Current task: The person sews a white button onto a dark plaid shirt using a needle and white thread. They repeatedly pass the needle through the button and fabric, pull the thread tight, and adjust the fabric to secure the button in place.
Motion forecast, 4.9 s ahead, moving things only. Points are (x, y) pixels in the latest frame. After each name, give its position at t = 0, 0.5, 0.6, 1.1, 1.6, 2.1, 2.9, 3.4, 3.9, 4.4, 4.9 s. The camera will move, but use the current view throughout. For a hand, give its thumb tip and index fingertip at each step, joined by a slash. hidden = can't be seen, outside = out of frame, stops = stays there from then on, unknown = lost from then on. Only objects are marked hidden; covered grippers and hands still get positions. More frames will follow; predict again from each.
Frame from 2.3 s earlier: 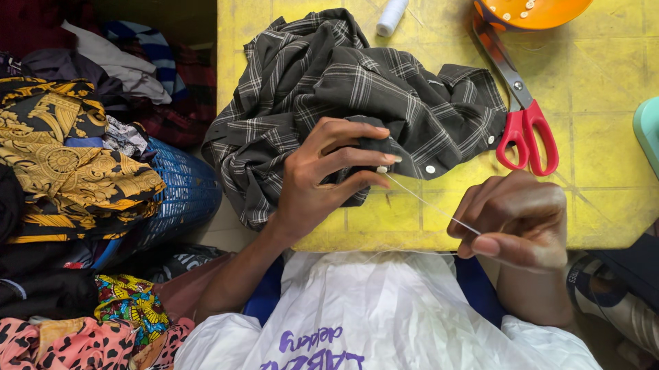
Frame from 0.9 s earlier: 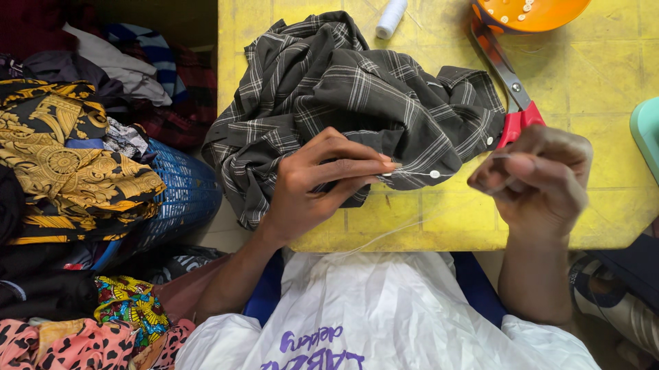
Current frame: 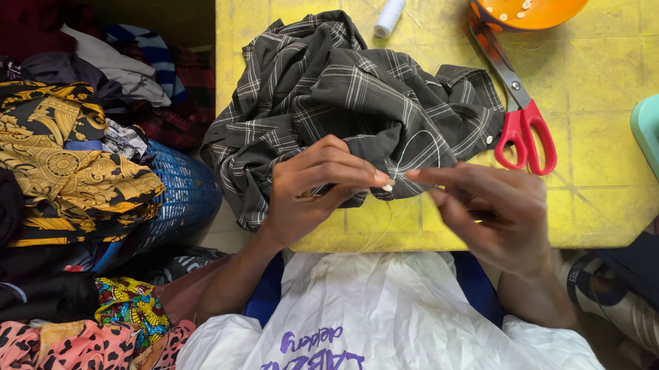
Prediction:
small white button: (387, 188) (388, 192) (389, 193) (391, 196) (388, 195) (388, 196) (394, 198) (394, 198) (390, 200) (399, 193) hidden
needle with white thread: (424, 177) (404, 183) (404, 183) (438, 188) (410, 197) (406, 196) (403, 192) (406, 193) (401, 193) (404, 182) (390, 197)
left hand: (371, 186)/(374, 179) (377, 198)/(376, 193) (381, 196)/(382, 189) (376, 197)/(376, 190) (370, 196)/(368, 191) (373, 199)/(370, 195) (376, 198)/(376, 198) (376, 199)/(373, 199) (379, 202)/(375, 201) (384, 202)/(385, 192) (373, 184)/(369, 170)
right hand: (436, 189)/(422, 166) (403, 198)/(406, 180) (403, 199)/(406, 182) (459, 203)/(438, 153) (427, 204)/(429, 193) (422, 204)/(424, 193) (425, 200)/(421, 189) (424, 201)/(425, 192) (429, 204)/(417, 191) (422, 193)/(415, 179) (403, 201)/(389, 186)

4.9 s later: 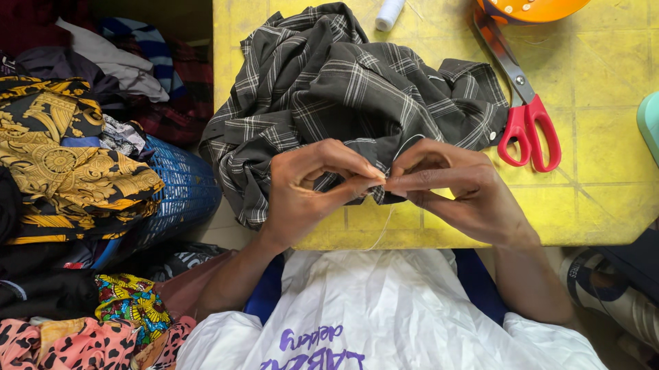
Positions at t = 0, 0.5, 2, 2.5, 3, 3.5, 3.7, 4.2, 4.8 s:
needle with white thread: (391, 195) (399, 200) (387, 187) (376, 184) (376, 199) (388, 191) (380, 194) (373, 187) (376, 182)
left hand: (374, 182)/(370, 169) (387, 188)/(388, 168) (371, 151)/(372, 137) (374, 158)/(372, 136) (374, 149)/(378, 136) (376, 151)/(383, 132) (372, 145)/(377, 130) (371, 155)/(377, 137) (370, 150)/(375, 134)
right hand: (404, 199)/(390, 185) (412, 182)/(427, 170) (407, 226)/(400, 212) (383, 185)/(393, 165) (391, 280)/(391, 272) (387, 181)/(396, 174) (391, 296)/(382, 290) (374, 181)/(385, 166) (377, 203)/(389, 194)

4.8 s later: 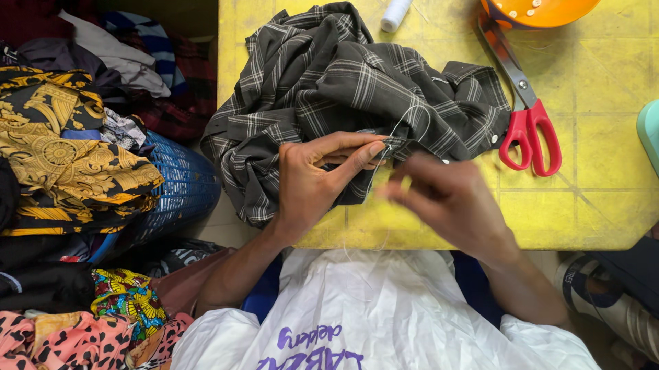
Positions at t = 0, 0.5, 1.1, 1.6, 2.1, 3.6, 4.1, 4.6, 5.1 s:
small white button: hidden hidden hidden (387, 145) (395, 163) (384, 144) (392, 157) (396, 179) (402, 184)
needle with white thread: (379, 180) (381, 190) (380, 189) (384, 184) (394, 193) (392, 167) (394, 171) (394, 193) (395, 201)
left hand: (374, 148)/(380, 132) (372, 150)/(377, 137) (373, 152)/(378, 138) (376, 157)/(376, 142) (379, 166)/(377, 157) (371, 154)/(372, 142) (378, 172)/(379, 154) (388, 192)/(385, 170) (395, 195)/(398, 169)
right hand: (380, 201)/(392, 192) (386, 202)/(390, 193) (385, 173)/(396, 164) (390, 204)/(395, 200) (399, 202)/(400, 196) (400, 180)/(383, 177) (402, 184)/(387, 181) (407, 195)/(393, 181) (407, 197)/(396, 187)

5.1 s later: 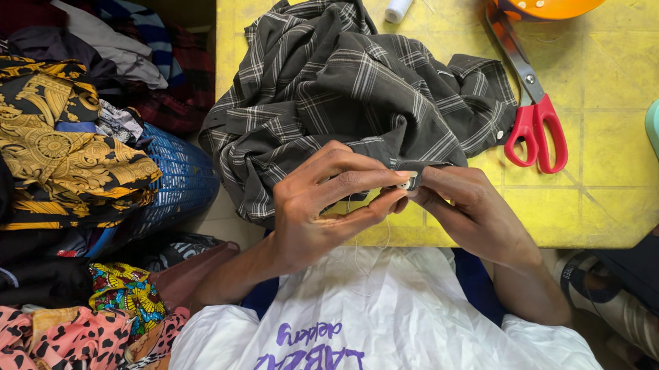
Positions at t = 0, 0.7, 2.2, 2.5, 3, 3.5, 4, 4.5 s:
small white button: (405, 184) (407, 186) (400, 155) (400, 153) (400, 153) (409, 180) (407, 185) (412, 184)
needle with white thread: (397, 201) (402, 202) (401, 173) (396, 183) (398, 174) (406, 192) (405, 194) (407, 198)
left hand: (398, 195)/(402, 169) (399, 199)/(401, 174) (379, 162)/(388, 149) (381, 160)/(389, 149) (382, 164)/(387, 151) (393, 196)/(396, 176) (398, 201)/(401, 172) (395, 194)/(405, 171)
right hand: (410, 197)/(398, 187) (418, 199)/(411, 190) (404, 179)/(408, 163) (405, 191)/(404, 180) (409, 193)/(398, 184) (412, 198)/(403, 190) (420, 198)/(408, 184) (415, 198)/(409, 195)

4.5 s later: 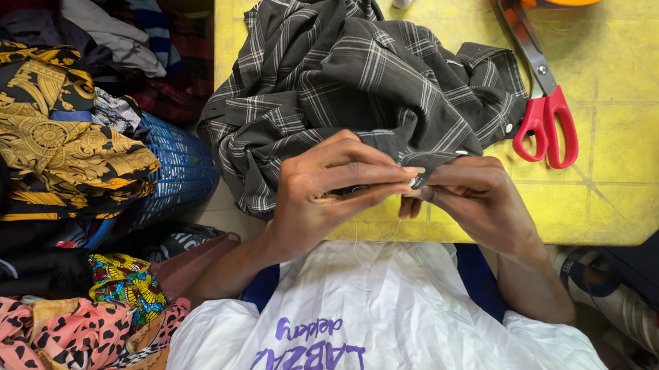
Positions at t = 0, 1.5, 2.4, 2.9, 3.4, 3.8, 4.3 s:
small white button: (413, 182) (396, 155) (393, 150) stops
needle with white thread: (408, 195) (400, 161) (407, 147) (413, 134) (455, 137) (424, 141) (430, 137)
left hand: (396, 191)/(406, 168) (388, 165)/(395, 141) (387, 159)/(392, 136) stops
right hand: (416, 195)/(410, 192) (417, 175)/(413, 157) (421, 144)/(429, 137) (407, 159)/(402, 126) (511, 108)/(526, 90) (408, 156)/(409, 144) (423, 157)/(425, 117)

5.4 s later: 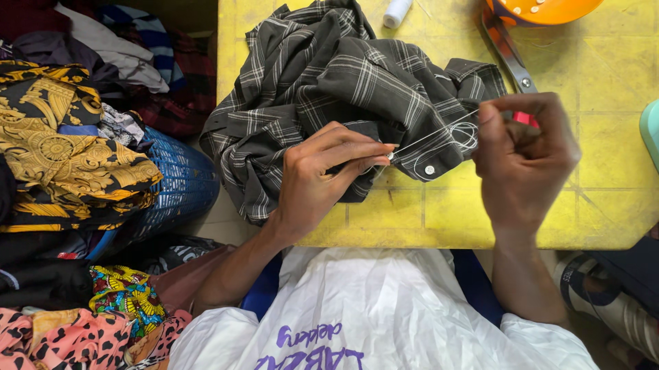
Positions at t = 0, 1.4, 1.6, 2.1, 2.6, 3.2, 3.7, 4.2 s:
small white button: (390, 156) (389, 158) (391, 161) (392, 157) (398, 162) (395, 162) (373, 165) (379, 165)
needle with white thread: (448, 136) (442, 142) (432, 146) (423, 144) (432, 143) (437, 141) (421, 170) (430, 154)
left hand: (383, 164)/(389, 144) (383, 165)/(387, 146) (383, 167)/(386, 149) (384, 164)/(389, 147) (381, 165)/(395, 152) (385, 164)/(388, 157) (366, 156)/(363, 150) (371, 158)/(368, 152)
right hand: (479, 115)/(488, 113) (473, 115)/(483, 102) (417, 164)/(414, 130) (435, 141)/(436, 132) (452, 130)/(450, 126) (465, 123)/(464, 120) (408, 228)/(397, 223) (439, 190)/(414, 177)

